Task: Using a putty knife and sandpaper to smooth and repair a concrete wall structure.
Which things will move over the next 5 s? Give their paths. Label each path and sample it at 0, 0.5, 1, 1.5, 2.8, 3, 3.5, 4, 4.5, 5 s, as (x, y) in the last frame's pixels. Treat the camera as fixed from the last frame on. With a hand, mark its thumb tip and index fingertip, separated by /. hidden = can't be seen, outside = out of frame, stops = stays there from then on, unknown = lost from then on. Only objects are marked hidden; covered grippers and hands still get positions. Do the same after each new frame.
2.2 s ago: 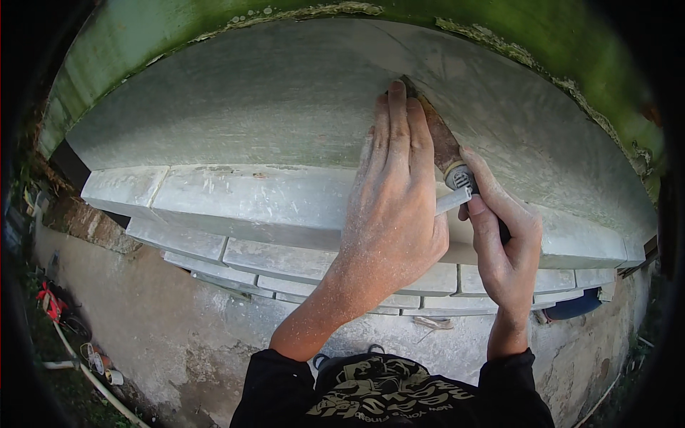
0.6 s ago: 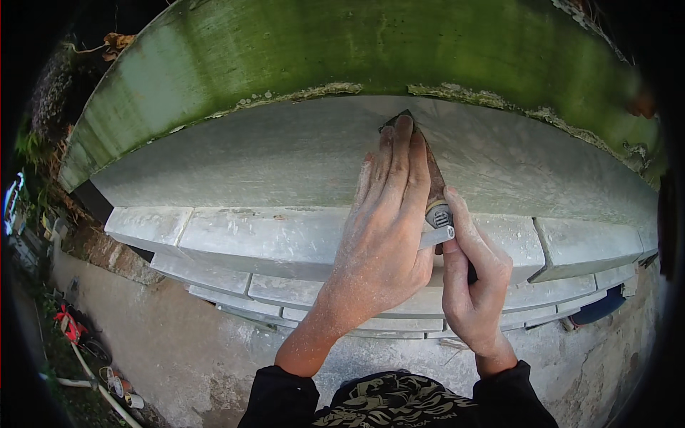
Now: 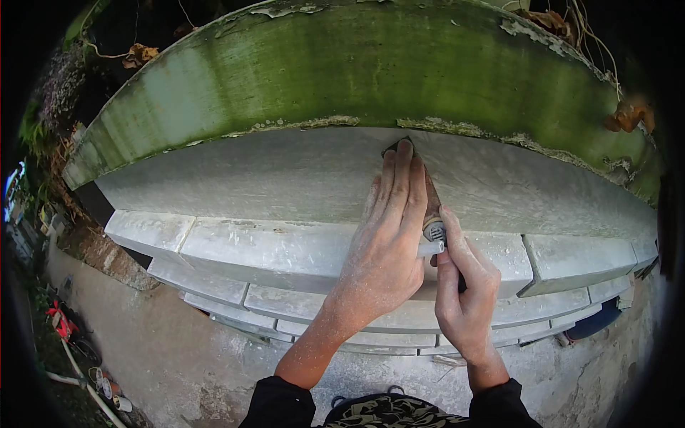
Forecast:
rusty putty knife with black and yellow handle: (432, 212) (442, 220) (476, 209) (472, 211) (472, 196) (469, 193) (469, 190) (457, 191) (456, 206) (452, 205)
small roll of white sandpaper: (428, 249) (424, 259) (465, 251) (460, 250) (466, 234) (464, 228) (467, 221) (456, 221) (453, 235) (445, 234)
left hand: (410, 232)/(409, 156) (405, 249)/(418, 168) (436, 235)/(447, 158) (430, 233)/(437, 154) (440, 227)/(448, 147) (441, 225)/(447, 145) (439, 221)/(451, 140) (431, 221)/(436, 143) (430, 231)/(429, 158) (422, 229)/(427, 153)
right hand: (442, 246)/(440, 194) (452, 258)/(457, 209) (484, 245)/(487, 195) (477, 243)/(479, 195) (484, 239)/(487, 191) (482, 239)/(485, 192) (480, 228)/(484, 181) (468, 231)/(469, 184) (466, 241)/(469, 198) (461, 242)/(465, 196)

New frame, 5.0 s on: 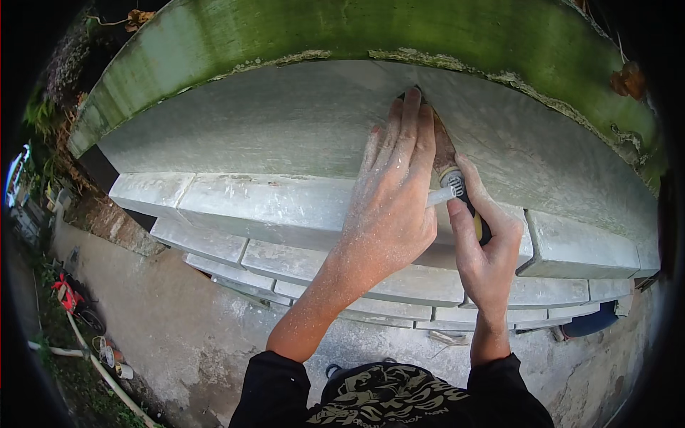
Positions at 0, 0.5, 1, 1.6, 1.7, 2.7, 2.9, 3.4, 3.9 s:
rusty putty knife with black and yellow handle: (447, 166) (453, 165) (450, 150) (430, 166) (428, 166) (415, 164) (407, 152) (397, 143) (381, 129)
small roll of white sandpaper: (439, 196) (445, 196) (442, 184) (409, 203) (408, 203) (400, 204) (399, 189) (390, 184) (378, 166)
left hand: (417, 189)/(422, 111) (422, 188)/(428, 112) (415, 172)/(421, 94) (387, 198)/(397, 116) (391, 201)/(395, 119) (377, 195)/(381, 115) (377, 186)/(379, 104) (373, 184)/(364, 100) (360, 169)/(354, 91)
right hand: (455, 206)/(462, 158) (462, 206)/(467, 162) (460, 192)/(462, 146) (437, 206)/(444, 156) (439, 207)/(444, 159) (431, 202)/(429, 156) (423, 191)/(423, 145) (421, 188)/(416, 143) (399, 171)/(397, 128)

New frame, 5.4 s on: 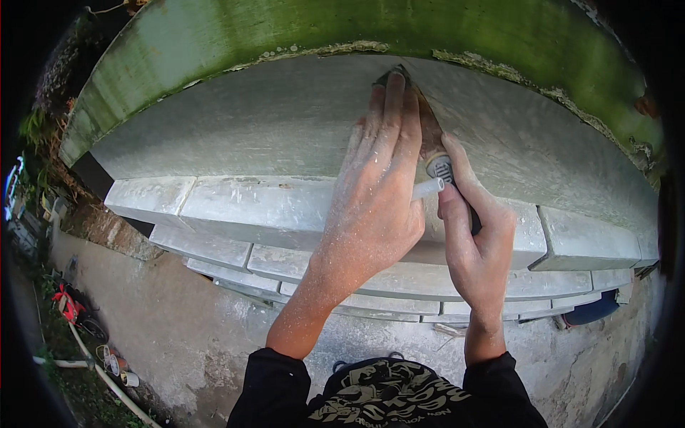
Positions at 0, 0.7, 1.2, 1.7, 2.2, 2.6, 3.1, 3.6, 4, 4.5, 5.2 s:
rusty putty knife with black and yellow handle: (433, 151) (451, 153) (428, 143) (428, 123) (428, 121) (453, 140) (498, 136) (504, 133) (488, 132) (425, 151) (426, 149)
small roll of white sandpaper: (425, 189) (441, 186) (417, 172) (433, 150) (431, 139) (435, 167) (492, 168) (504, 163) (482, 168) (374, 145) (389, 110)
left hand: (398, 179)/(412, 95) (419, 176)/(418, 99) (395, 165)/(393, 96) (408, 146)/(384, 71) (418, 150)/(394, 74) (411, 161)/(407, 90) (455, 150)/(443, 78) (472, 151)/(451, 84) (450, 159)/(431, 86) (372, 114)/(374, 106) (411, 88)/(412, 139)
right hand: (447, 196)/(449, 144) (465, 187)/(465, 141) (446, 180)/(445, 131) (446, 161)/(438, 116) (445, 163)/(442, 118) (472, 177)/(468, 132) (521, 169)/(508, 122) (527, 166)/(512, 123) (513, 165)/(496, 121) (431, 187)/(448, 132) (424, 171)/(430, 119)

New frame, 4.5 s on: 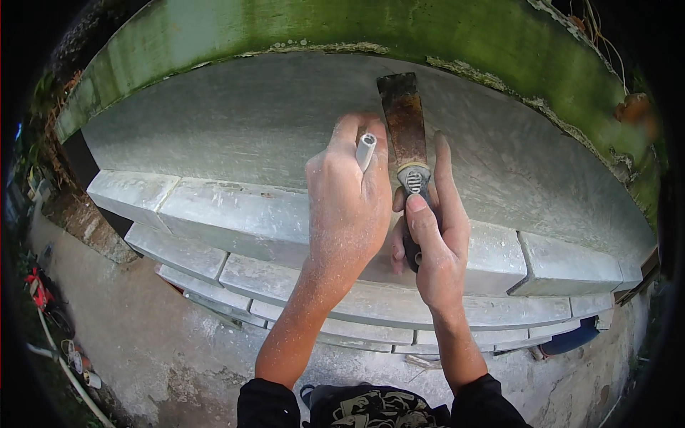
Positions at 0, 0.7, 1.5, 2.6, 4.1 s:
rusty putty knife with black and yellow handle: (412, 166) (414, 162) (442, 166) (420, 155) (452, 377)
small roll of white sandpaper: (364, 154) (382, 122) (415, 129) (386, 113) (257, 371)
left hand: (367, 122)/(367, 118) (405, 103)/(400, 154) (440, 110)/(431, 160) (411, 92)/(415, 148) (258, 371)/(251, 370)
right hand: (416, 199)/(435, 151) (411, 180)/(420, 135) (439, 196)/(449, 150) (416, 196)/(427, 143) (437, 390)/(455, 377)

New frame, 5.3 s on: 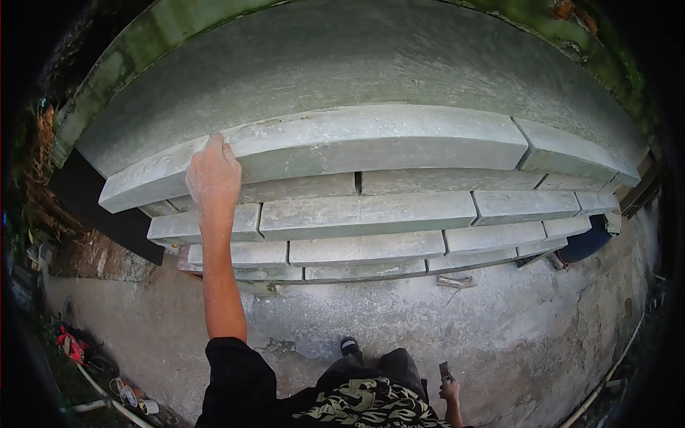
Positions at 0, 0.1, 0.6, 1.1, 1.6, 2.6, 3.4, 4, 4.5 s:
rusty putty knife with black and yellow handle: (447, 378) (441, 385) (473, 344) (482, 353) (487, 334) (483, 349) (480, 345) (484, 356) (485, 339)
small roll of white sandpaper: (276, 152) (273, 126) (281, 132) (396, 95) (339, 107) hidden hidden hidden hidden
left hand: (224, 146)/(218, 144) (266, 139)/(262, 136) (281, 138)/(274, 144) (395, 102)/(383, 104) (343, 115)/(329, 120) (378, 111)/(366, 113) (516, 127)/(509, 122) (409, 112)/(400, 113) (522, 133)/(516, 130)
right hand: (442, 377)/(440, 378) (436, 385)/(434, 386) (467, 344)/(466, 342) (479, 354)/(477, 355) (483, 336)/(480, 337) (480, 351)/(478, 353) (476, 346)/(474, 348) (481, 358)/(478, 359) (482, 341)/(479, 342)

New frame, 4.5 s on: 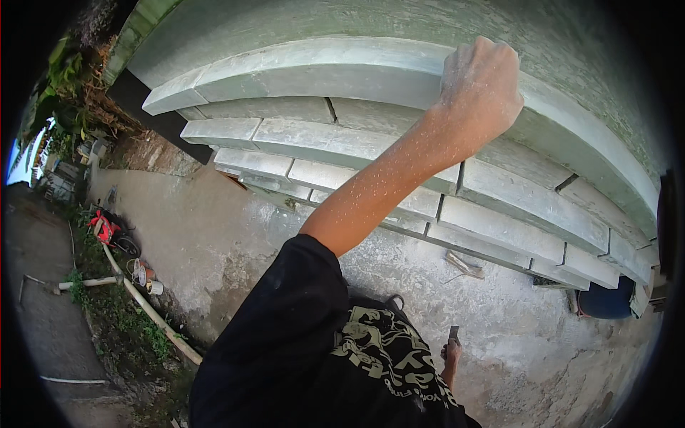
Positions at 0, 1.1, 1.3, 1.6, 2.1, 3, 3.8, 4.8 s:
rusty putty knife with black and yellow handle: (453, 339) (393, 324) (378, 329) (381, 333) (384, 332) hidden hidden (470, 345)
small roll of white sandpaper: hidden (267, 122) (271, 123) (288, 126) (301, 128) (326, 134) (387, 145) (457, 164)
left hand: (500, 83)/(493, 79) (265, 128)/(265, 130) (269, 128)/(268, 129) (283, 134)/(283, 131) (333, 142)/(332, 134) (320, 139)/(318, 139) (382, 151)/(380, 151) (450, 168)/(448, 164)
right hand: (449, 339)/(446, 338) (387, 326)/(387, 327) (372, 336)/(372, 335) (375, 339)/(375, 337) (375, 340)/(376, 336) (441, 341)/(440, 339) (453, 354)/(449, 353) (471, 345)/(468, 345)

